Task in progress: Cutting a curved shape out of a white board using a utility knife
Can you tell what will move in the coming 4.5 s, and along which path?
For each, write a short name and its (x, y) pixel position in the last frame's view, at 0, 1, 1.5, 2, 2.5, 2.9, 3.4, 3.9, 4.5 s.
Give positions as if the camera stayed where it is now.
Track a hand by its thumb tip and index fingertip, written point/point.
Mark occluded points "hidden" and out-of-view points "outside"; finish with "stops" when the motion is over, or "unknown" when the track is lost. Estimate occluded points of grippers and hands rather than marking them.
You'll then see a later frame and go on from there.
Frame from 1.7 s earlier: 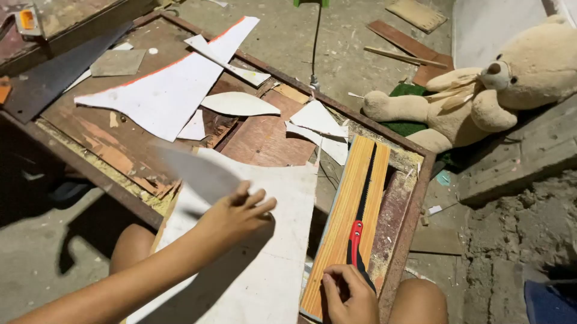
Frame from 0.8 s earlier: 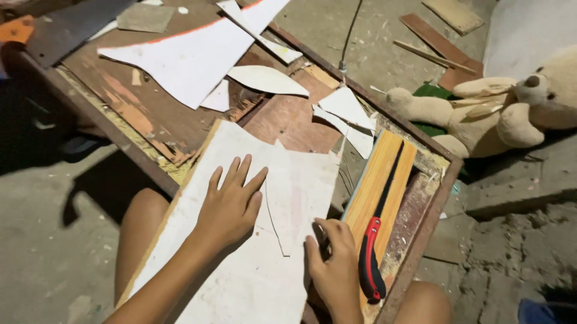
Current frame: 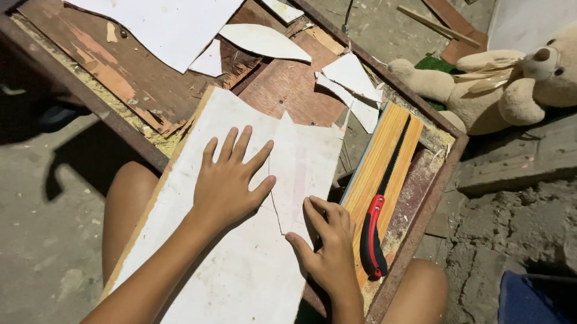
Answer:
large white board: (236, 221) (236, 221) (236, 221) (236, 221) (236, 221) (236, 221) (256, 194) (267, 197) (230, 176)
white leaf-shaped cutout: (288, 173) (291, 174) (292, 176) (308, 183) hidden hidden hidden hidden hidden
left hand: (273, 179)/(271, 142) (274, 179)/(273, 144) (273, 183)/(267, 141) (320, 207)/(315, 147) outside (278, 146)/(267, 110) (234, 142)/(192, 114) (213, 134)/(184, 114) (152, 105)/(151, 126)
right hand: (288, 235)/(302, 201) (288, 241)/(289, 245) (312, 231)/(305, 238) (348, 245)/(342, 237) (349, 243)/(351, 234) (349, 236)/(356, 223) (329, 230)/(334, 214) (326, 230)/(330, 215) (372, 176)/(380, 161)

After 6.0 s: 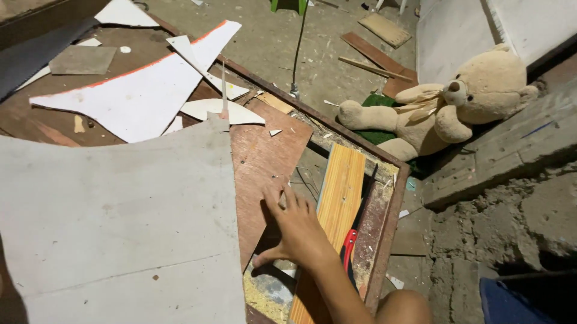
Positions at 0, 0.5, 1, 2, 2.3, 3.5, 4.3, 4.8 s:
large white board: hidden hidden (153, 229) (207, 208) (204, 205) (209, 218) (210, 209) (216, 208)
yellow wood-grain plank: (334, 225) (334, 225) (337, 240) (343, 232) stops
thin white sliver of board: (224, 90) (224, 90) (224, 90) (224, 90) (240, 139) (299, 315) (390, 302) (362, 220)
right hand: (254, 272)/(263, 190) (247, 233)/(251, 185) (303, 227)/(314, 230) (376, 289)/(364, 267) (323, 319)/(327, 299) outside (395, 320)/(396, 323) (354, 241)/(374, 213)

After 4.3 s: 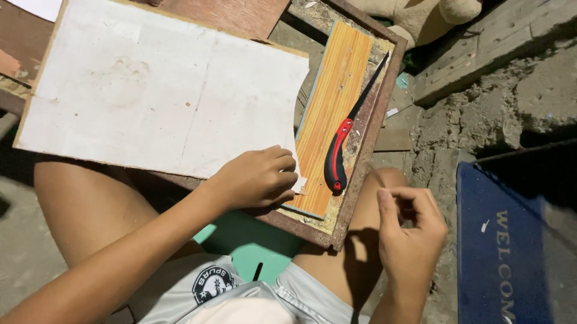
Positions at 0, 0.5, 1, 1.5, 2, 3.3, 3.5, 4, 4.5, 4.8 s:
large white board: (167, 95) (175, 93) (164, 85) (181, 99) (189, 101) stops
white leaf-shaped cutout with orange patches on its back: outside outside outside outside outside outside (247, 106) (264, 125) (268, 124) (269, 120)
thin white sliver of board: (379, 180) (352, 106) (355, 97) stops
left hand: (294, 193)/(282, 183) (271, 173)/(274, 153) (272, 178)/(278, 134) (189, 48)/(176, 14) (191, 12)/outside (166, 70)/(169, 71) (216, 88)/(195, 84) (262, 96)/(253, 67) (273, 122)/(242, 81) (281, 132)/(243, 81)
right hand: (384, 192)/(384, 195) (343, 123)/(366, 87) (297, 186)/(302, 174) (318, 165)/(347, 132) (328, 163)/(346, 135) (337, 160)/(349, 135) stops

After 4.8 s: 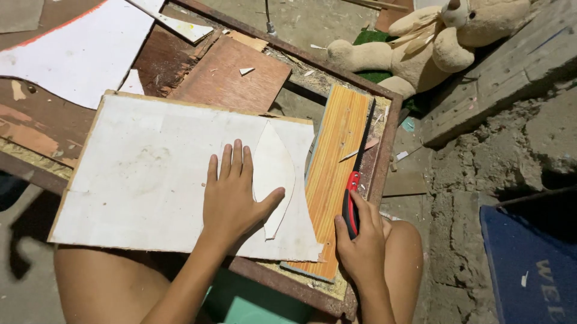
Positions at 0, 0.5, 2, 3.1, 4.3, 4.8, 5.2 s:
white leaf-shaped cutout with orange patches on its back: (274, 177) (276, 177) (283, 179) (264, 167) (267, 185) (272, 182) (273, 182)
left hand: (283, 192)/(246, 147) (292, 201)/(251, 148) (295, 203)/(275, 147) (247, 161)/(249, 128) (253, 194)/(258, 157) (266, 199)/(273, 167) (266, 198)/(273, 167)

